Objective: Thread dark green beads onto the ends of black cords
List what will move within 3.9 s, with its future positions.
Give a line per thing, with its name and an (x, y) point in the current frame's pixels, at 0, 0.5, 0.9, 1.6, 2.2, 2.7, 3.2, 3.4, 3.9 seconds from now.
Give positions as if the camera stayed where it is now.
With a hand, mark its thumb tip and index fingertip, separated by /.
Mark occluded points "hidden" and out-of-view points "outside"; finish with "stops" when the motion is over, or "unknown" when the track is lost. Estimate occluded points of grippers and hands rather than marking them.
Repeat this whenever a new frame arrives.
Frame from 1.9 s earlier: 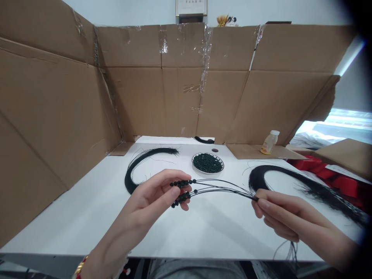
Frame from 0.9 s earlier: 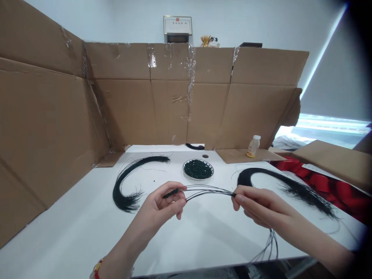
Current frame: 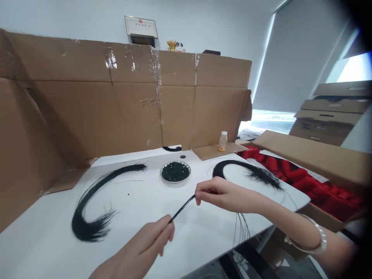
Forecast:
bunch of beaded black cords: (193, 198) (215, 204) (203, 189) (195, 190) (180, 198) (185, 200) stops
left hand: (172, 221)/(167, 244) (162, 219)/(150, 235) (140, 193)/(128, 205) (147, 195)/(144, 192) (145, 202)/(141, 197) (103, 225)/(101, 223) (95, 218)/(93, 220) (93, 218)/(92, 220) (91, 222)/(95, 225)
right hand: (195, 198)/(199, 209) (197, 204)/(201, 215) (202, 194)/(209, 200) (209, 193)/(208, 195) (212, 204)/(204, 202) (215, 196)/(216, 184) (220, 202)/(219, 194) (210, 211)/(208, 212) (100, 226)/(102, 217)

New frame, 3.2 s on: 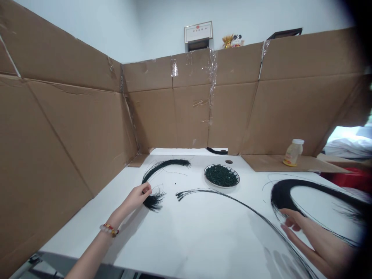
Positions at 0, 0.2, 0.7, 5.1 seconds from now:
left hand: (154, 191)/(152, 192) (153, 191)/(152, 192) (152, 192)/(154, 196) (193, 201)/(190, 204)
right hand: (285, 227)/(283, 216) (267, 230)/(263, 231) (158, 198)/(159, 192) (343, 83)/(339, 86)

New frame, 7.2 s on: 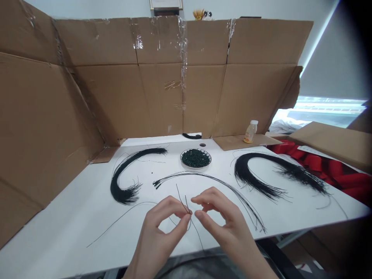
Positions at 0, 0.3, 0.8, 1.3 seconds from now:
single black cord: (190, 215) (190, 217) (186, 221) (188, 223)
right hand: (195, 210)/(191, 205) (187, 211)/(187, 220) (183, 223)/(184, 235) (183, 221)/(186, 232)

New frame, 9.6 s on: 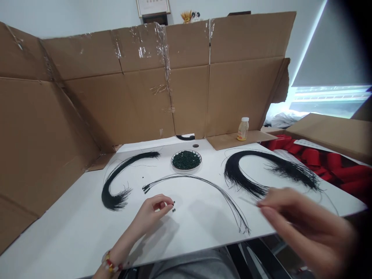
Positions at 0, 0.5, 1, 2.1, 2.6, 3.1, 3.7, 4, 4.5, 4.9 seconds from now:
single black cord: (257, 205) (166, 210) (155, 211) (155, 217) (157, 225) (157, 227) (158, 227) (158, 227) (170, 221) (221, 208)
dark green bead: hidden (150, 208) (144, 201) (146, 210) (146, 212) (147, 212) (148, 212) (148, 214) (162, 214) (214, 200)
left hand: (172, 205)/(173, 207) (149, 204)/(154, 211) (142, 198)/(150, 202) (145, 205)/(144, 221) (146, 208)/(148, 217) (147, 208)/(148, 218) (148, 208)/(150, 218) (148, 210)/(150, 219) (160, 206)/(166, 212) (186, 162)/(184, 158)
right hand: (243, 205)/(247, 213) (161, 206)/(167, 219) (149, 207)/(153, 219) (151, 219)/(154, 227) (153, 224)/(153, 233) (155, 225)/(152, 234) (154, 226)/(153, 235) (154, 225)/(153, 234) (166, 214)/(165, 223) (215, 199)/(217, 211)

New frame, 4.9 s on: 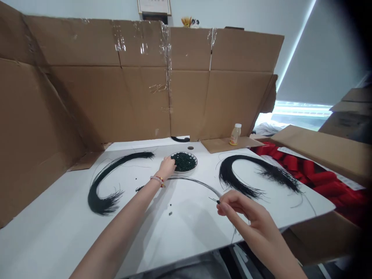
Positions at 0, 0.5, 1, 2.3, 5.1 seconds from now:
single black cord: (227, 209) (234, 198) (238, 216) (244, 222) hidden
dark green bead: (219, 201) (225, 190) (225, 209) (226, 212) hidden
dark green bead: hidden hidden (212, 198) (221, 206) hidden
left hand: (182, 163)/(181, 159) (187, 159)/(185, 159) (215, 193)/(212, 199) (223, 201)/(218, 206) unknown
right hand: (220, 201)/(221, 213) (227, 188)/(228, 199) (226, 211)/(235, 221) (231, 217)/(241, 226) unknown

